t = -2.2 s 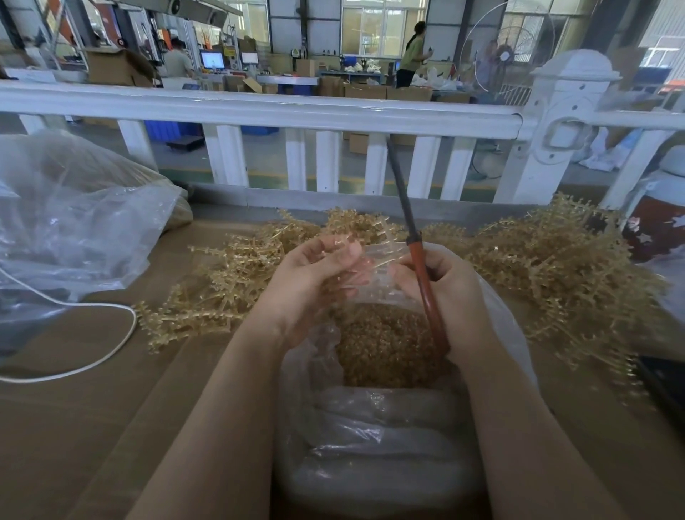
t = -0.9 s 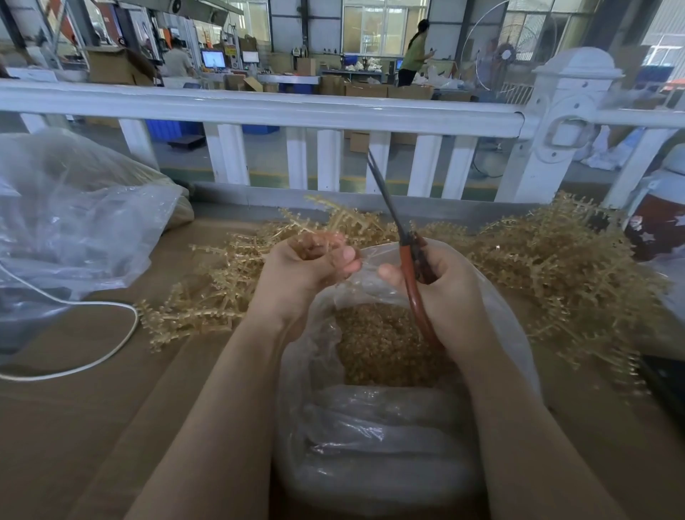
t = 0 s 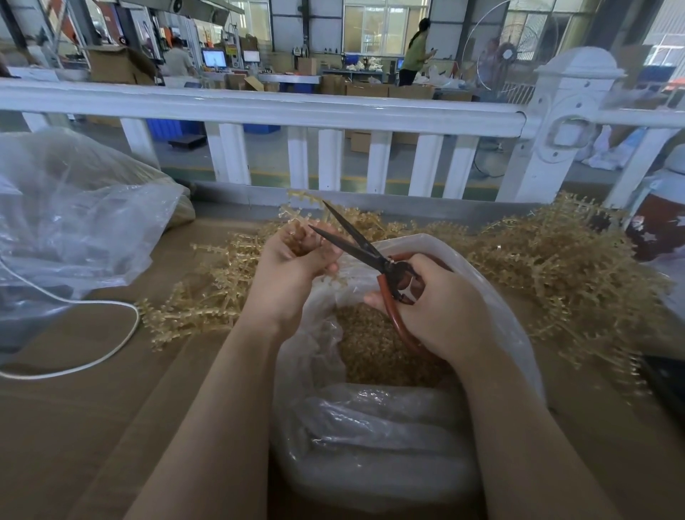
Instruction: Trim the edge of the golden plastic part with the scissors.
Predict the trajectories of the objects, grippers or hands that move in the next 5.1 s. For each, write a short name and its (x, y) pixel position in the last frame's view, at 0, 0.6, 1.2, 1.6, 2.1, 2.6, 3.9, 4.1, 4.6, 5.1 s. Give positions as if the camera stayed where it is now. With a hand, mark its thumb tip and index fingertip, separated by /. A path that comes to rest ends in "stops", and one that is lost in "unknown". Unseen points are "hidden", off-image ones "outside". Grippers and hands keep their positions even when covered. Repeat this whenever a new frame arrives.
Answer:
red-handled scissors: (387, 267) (387, 267) (388, 267) (388, 268) (389, 267) (389, 267) (394, 251) (394, 250) (387, 265) (388, 263)
golden plastic sprig: (314, 226) (312, 227) (316, 237) (317, 238) (322, 242) (325, 239) (360, 266) (347, 254) (335, 254) (342, 257)
left hand: (335, 253)/(333, 249) (337, 247)/(327, 252) (338, 259)/(348, 254) (336, 250)/(345, 252) (336, 250)/(348, 250) (333, 250)/(346, 252) (367, 273)/(370, 271) (361, 261)/(363, 256) (334, 251)/(341, 250) (345, 252)/(348, 261)
right hand: (366, 293)/(391, 279) (369, 287)/(387, 280) (368, 291)/(392, 277) (370, 288)/(394, 281) (372, 289)/(393, 275) (373, 284)/(404, 288) (373, 275)/(383, 282) (372, 273)/(382, 282) (365, 290)/(387, 270) (376, 279)/(387, 264)

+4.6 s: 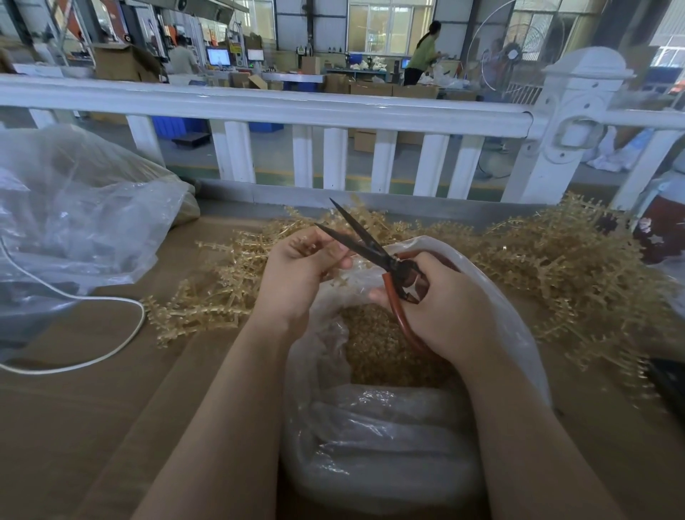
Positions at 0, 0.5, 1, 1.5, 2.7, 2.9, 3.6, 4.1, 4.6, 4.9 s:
red-handled scissors: (393, 265) (394, 263) (394, 264) (394, 264) (394, 266) (394, 266) (394, 265) (392, 263) (418, 243) (440, 231)
golden plastic sprig: (340, 253) (348, 257) (351, 258) (352, 259) (344, 271) (344, 272) (347, 272) (347, 272) (381, 258) (402, 240)
left hand: (340, 250)/(347, 250) (351, 251)/(354, 260) (350, 249)/(351, 257) (357, 248)/(359, 256) (347, 246)/(351, 247) (348, 247)/(355, 246) (347, 248)/(355, 243) (344, 248)/(350, 247) (363, 246)/(357, 238) (392, 288)/(392, 275)
right hand: (370, 290)/(393, 270) (383, 278)/(393, 264) (372, 284)/(394, 267) (371, 284)/(396, 271) (371, 282)/(397, 267) (372, 286)/(396, 269) (375, 282)/(395, 277) (369, 287)/(392, 279) (386, 269)/(391, 268) (402, 256)/(408, 266)

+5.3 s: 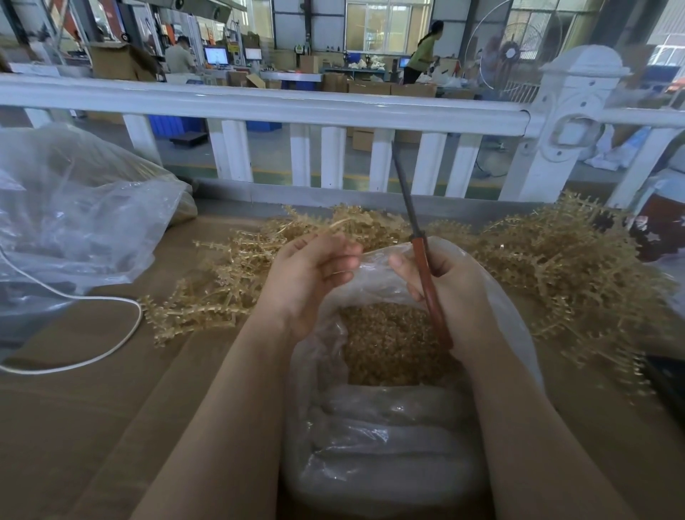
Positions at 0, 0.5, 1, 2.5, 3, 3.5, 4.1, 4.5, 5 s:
red-handled scissors: (417, 236) (399, 252) (390, 264) (388, 265) (388, 263) (390, 263) (389, 264) (400, 247) (396, 246)
golden plastic sprig: (369, 241) (339, 230) (319, 225) (323, 228) (322, 228) (326, 230) (332, 233) (376, 259) (377, 252)
left hand: (346, 239)/(355, 247) (338, 236)/(346, 243) (336, 237)/(338, 233) (348, 252)/(348, 242) (339, 257)/(343, 244) (346, 255)/(344, 248) (347, 255)/(345, 247) (386, 277)/(382, 272) (377, 265)/(372, 262)
right hand: (388, 257)/(398, 271) (375, 273)/(389, 273) (366, 291)/(388, 273) (365, 285)/(385, 269) (368, 285)/(390, 269) (374, 278)/(393, 275) (368, 283)/(393, 273) (377, 269)/(387, 279) (381, 270)/(389, 281)

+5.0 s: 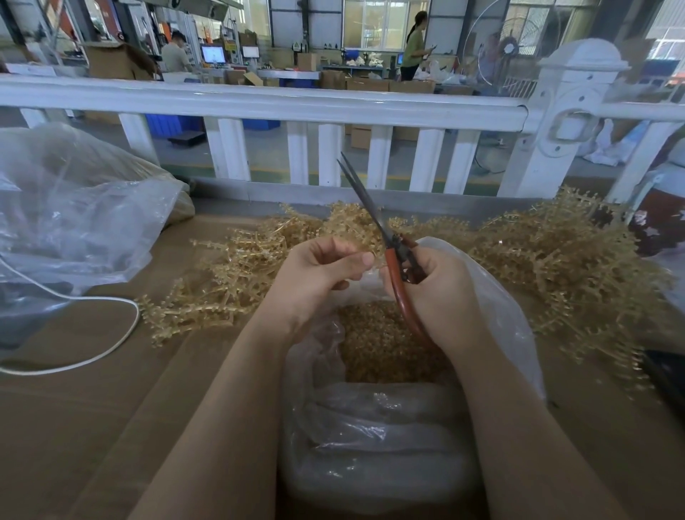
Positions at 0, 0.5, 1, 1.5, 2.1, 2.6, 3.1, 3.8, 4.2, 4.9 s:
red-handled scissors: (392, 243) (386, 250) (385, 256) (386, 257) (386, 253) (389, 248) (388, 255) stops
golden plastic sprig: (372, 250) (359, 234) (347, 236) (347, 235) (362, 233) (367, 243) (353, 235) (356, 241) stops
left hand: (373, 262)/(367, 259) (353, 247)/(358, 256) (345, 242)/(354, 250) (346, 236)/(356, 246) (359, 250)/(361, 260) (368, 253)/(365, 260) (341, 236)/(346, 245) (337, 239)/(349, 246) (338, 241)/(346, 245) (337, 248)/(350, 246)
right hand: (376, 268)/(385, 279) (360, 273)/(381, 265) (358, 286)/(392, 263) (363, 279)/(392, 268) (364, 271)/(383, 267) (377, 262)/(383, 256) (362, 276)/(391, 267) (368, 276)/(396, 272) (374, 272)/(392, 267) (368, 276)/(392, 267)

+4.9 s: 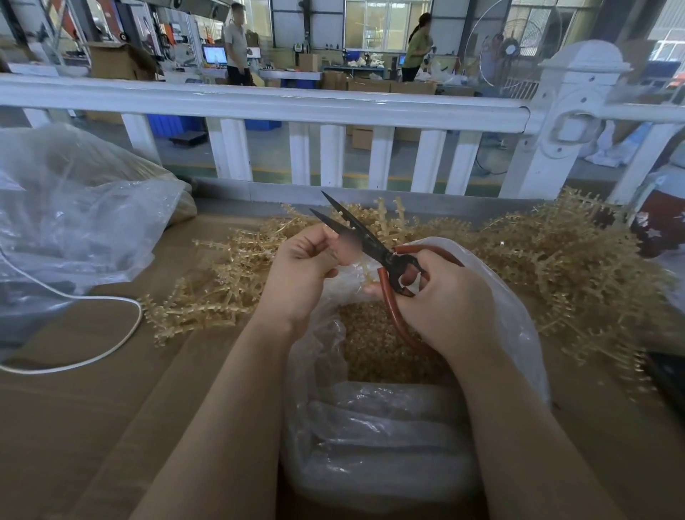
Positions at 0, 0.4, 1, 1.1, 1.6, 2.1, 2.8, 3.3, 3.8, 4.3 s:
red-handled scissors: (390, 259) (390, 260) (392, 259) (392, 259) (391, 262) (390, 261) (389, 260) (388, 258) (394, 247) (402, 244)
golden plastic sprig: (365, 241) (367, 240) (367, 241) (369, 241) (365, 242) (363, 242) (363, 241) (360, 239) (363, 251) (368, 275)
left hand: (341, 248)/(354, 246) (336, 253)/(351, 246) (341, 237)/(349, 234) (342, 241)/(350, 239) (334, 230)/(352, 233) (334, 226)/(354, 230) (334, 228)/(357, 231) (328, 224)/(347, 234) (339, 232)/(360, 240) (362, 271)/(368, 284)
right hand: (372, 276)/(395, 267) (369, 277)/(395, 269) (374, 278)/(397, 262) (374, 276)/(396, 261) (377, 278)/(391, 261) (372, 284)/(391, 264) (367, 283)/(389, 277) (364, 284)/(381, 277) (366, 274)/(377, 269) (388, 277)/(388, 272)

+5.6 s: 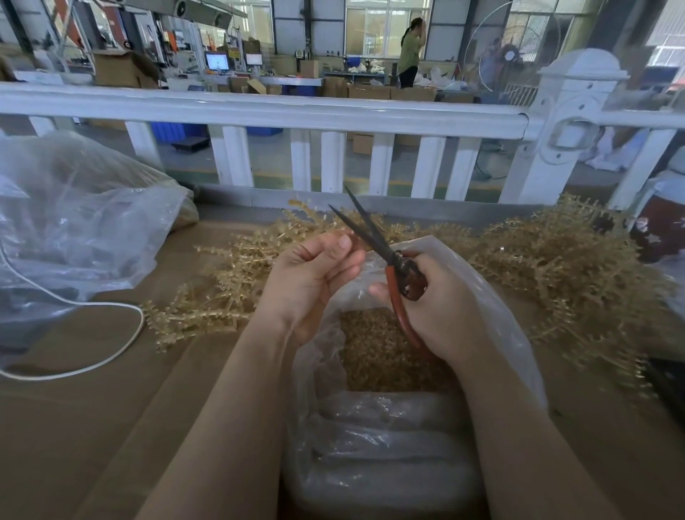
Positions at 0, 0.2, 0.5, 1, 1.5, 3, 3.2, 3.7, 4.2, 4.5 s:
red-handled scissors: (396, 261) (390, 266) (392, 264) (389, 267) (389, 267) (390, 266) (389, 265) (404, 246) (417, 239) (416, 239)
golden plastic sprig: (334, 232) (326, 226) (325, 225) (322, 224) (321, 223) (328, 223) (327, 222) (365, 257) (372, 251) (362, 251)
left hand: (349, 244)/(357, 241) (344, 243)/(357, 242) (341, 243)/(355, 240) (338, 242)/(351, 242) (337, 241)/(349, 243) (341, 244)/(354, 246) (345, 241)/(358, 242) (381, 270)/(388, 268) (358, 235)/(321, 230) (377, 256)/(367, 252)
right hand: (368, 286)/(389, 271) (364, 294)/(389, 271) (367, 292)/(395, 276) (372, 289)/(394, 276) (369, 289)/(392, 278) (369, 286)/(397, 283) (368, 287)/(393, 279) (379, 268)/(380, 266) (392, 267)/(396, 270) (391, 269)/(389, 272)

